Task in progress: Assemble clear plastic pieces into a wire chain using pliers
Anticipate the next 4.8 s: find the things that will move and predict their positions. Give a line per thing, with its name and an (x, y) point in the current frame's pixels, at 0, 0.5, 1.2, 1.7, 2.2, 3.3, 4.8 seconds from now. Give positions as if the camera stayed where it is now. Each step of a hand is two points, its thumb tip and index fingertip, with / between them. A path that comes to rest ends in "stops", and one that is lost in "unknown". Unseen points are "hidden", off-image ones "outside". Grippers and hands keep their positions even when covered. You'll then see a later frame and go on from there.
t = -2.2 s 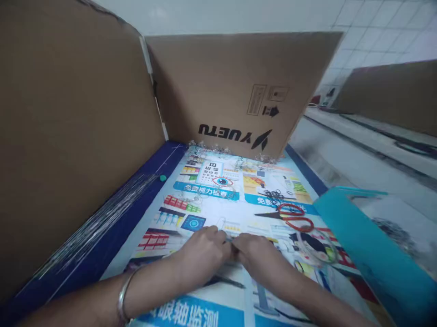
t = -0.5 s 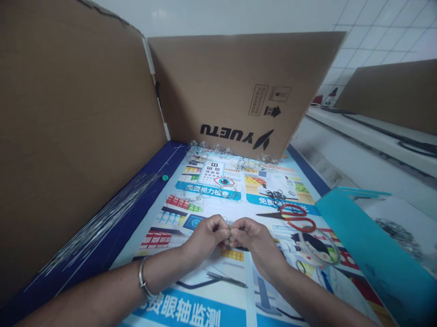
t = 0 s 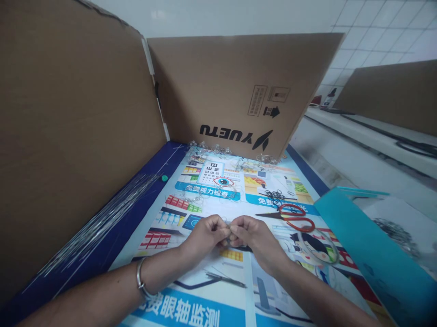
clear plastic and wire chain piece: (228, 230) (221, 222) (225, 230) hidden hidden hidden (230, 237)
left hand: (233, 231)/(223, 235) (218, 225)/(215, 225) (222, 233)/(225, 241) (216, 255)/(217, 265) (212, 261)/(214, 267) (219, 256)/(220, 264) (217, 236)/(227, 243)
right hand: (231, 225)/(231, 229) (235, 291)/(239, 284) (243, 272)/(239, 277) (240, 261)/(241, 269) (253, 258)/(253, 271) (243, 254)/(241, 264) (241, 236)/(235, 247)

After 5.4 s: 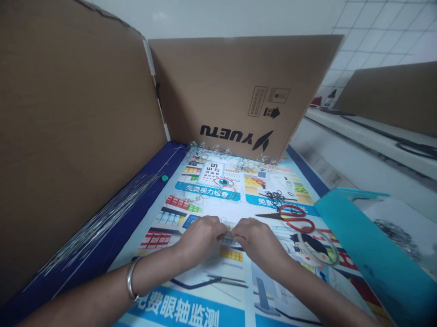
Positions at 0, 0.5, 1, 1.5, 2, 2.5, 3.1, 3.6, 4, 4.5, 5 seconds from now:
clear plastic and wire chain piece: (229, 234) (227, 228) (227, 230) (226, 229) (226, 229) (223, 223) (221, 222) (221, 222) (223, 223) (230, 246) (232, 248)
left hand: (214, 233)/(221, 242) (217, 227)/(224, 233) (228, 226)/(225, 227) (230, 226)/(223, 230) (231, 225)/(223, 231) (222, 221)/(216, 224) (215, 226)/(217, 227) (215, 219)/(216, 222) (220, 224)/(221, 227) (223, 249)/(231, 259) (225, 253)/(222, 257)
right hand: (238, 234)/(234, 245) (234, 233)/(231, 236) (230, 226)/(230, 228) (228, 226)/(229, 230) (228, 227)/(230, 231) (233, 234)/(235, 240) (235, 282)/(241, 284) (240, 277)/(242, 281) (245, 274)/(246, 283) (242, 250)/(233, 260) (248, 251)/(243, 260)

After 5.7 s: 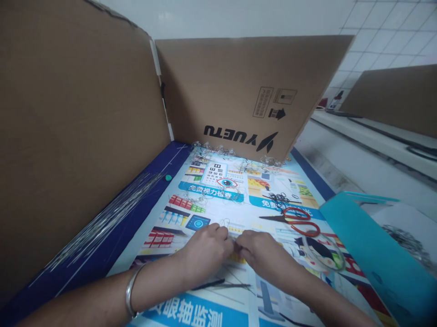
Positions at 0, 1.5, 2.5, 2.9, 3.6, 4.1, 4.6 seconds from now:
clear plastic and wire chain piece: (235, 244) (231, 235) (224, 223) (226, 228) hidden hidden hidden
left hand: (222, 247)/(223, 253) (233, 236)/(225, 239) (220, 227)/(219, 226) (223, 230)/(222, 233) (220, 277)/(224, 282) (216, 280)/(224, 283) (216, 276)/(222, 281)
right hand: (247, 250)/(243, 259) (232, 233)/(235, 236) (252, 285)/(242, 283) (251, 284)/(247, 286) (239, 283)/(235, 267) (249, 283)/(243, 283) unknown

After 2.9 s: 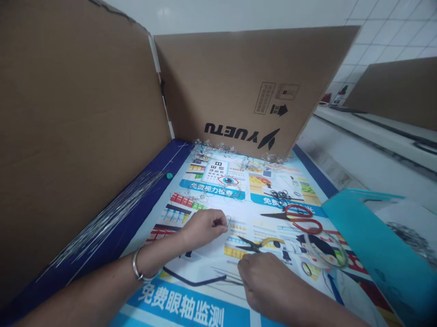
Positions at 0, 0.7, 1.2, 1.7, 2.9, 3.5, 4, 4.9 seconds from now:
left hand: (224, 228)/(224, 230) (222, 274)/(226, 278) (217, 277)/(225, 279) (218, 273)/(223, 277) (223, 263)/(224, 271) (220, 250)/(221, 259) (213, 231)/(217, 238) (232, 225)/(224, 227)
right hand: (253, 280)/(249, 283) (240, 280)/(237, 264) (251, 280)/(245, 280) unknown

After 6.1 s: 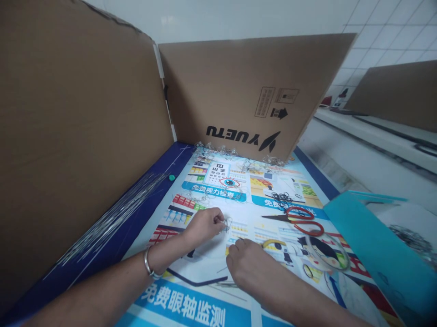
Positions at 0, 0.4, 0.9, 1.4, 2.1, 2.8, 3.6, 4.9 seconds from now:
clear plastic and wire chain piece: (227, 223) (227, 222) hidden hidden hidden hidden (235, 247) (233, 239)
left hand: (224, 226)/(224, 225) (223, 225)/(224, 227) (223, 261)/(223, 265) (221, 263)/(224, 262) (220, 262)/(224, 271) (217, 262)/(222, 264) (222, 253)/(221, 260) (221, 238)/(224, 246)
right hand: (243, 269)/(238, 273) (245, 262)/(242, 268) (248, 258)/(249, 267) (248, 257)/(248, 267) (250, 265)/(248, 275) (252, 268)/(247, 270) (250, 257)/(248, 266) (244, 245)/(240, 252)

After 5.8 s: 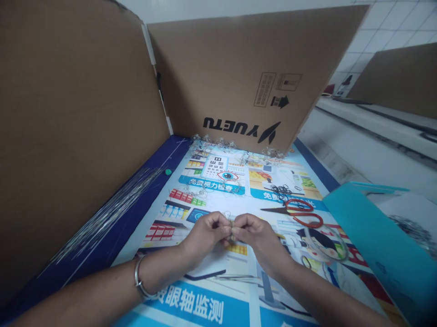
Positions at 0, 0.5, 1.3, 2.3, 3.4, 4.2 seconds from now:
clear plastic and wire chain piece: (231, 229) (232, 229) (230, 227) (229, 222) (223, 220) (222, 221)
yellow-handled pliers: (261, 239) (261, 239) (261, 239) (261, 239) (250, 231) (244, 233)
left hand: (237, 228)/(228, 232) (238, 228)/(229, 232) (235, 228)/(228, 233) (227, 219)/(219, 225) (223, 210)/(218, 220) (223, 214)/(218, 227)
right hand: (233, 229)/(237, 232) (234, 229)/(238, 232) (231, 228)/(235, 232) (250, 244)/(247, 233) (244, 237)/(249, 231) (241, 235)/(243, 225)

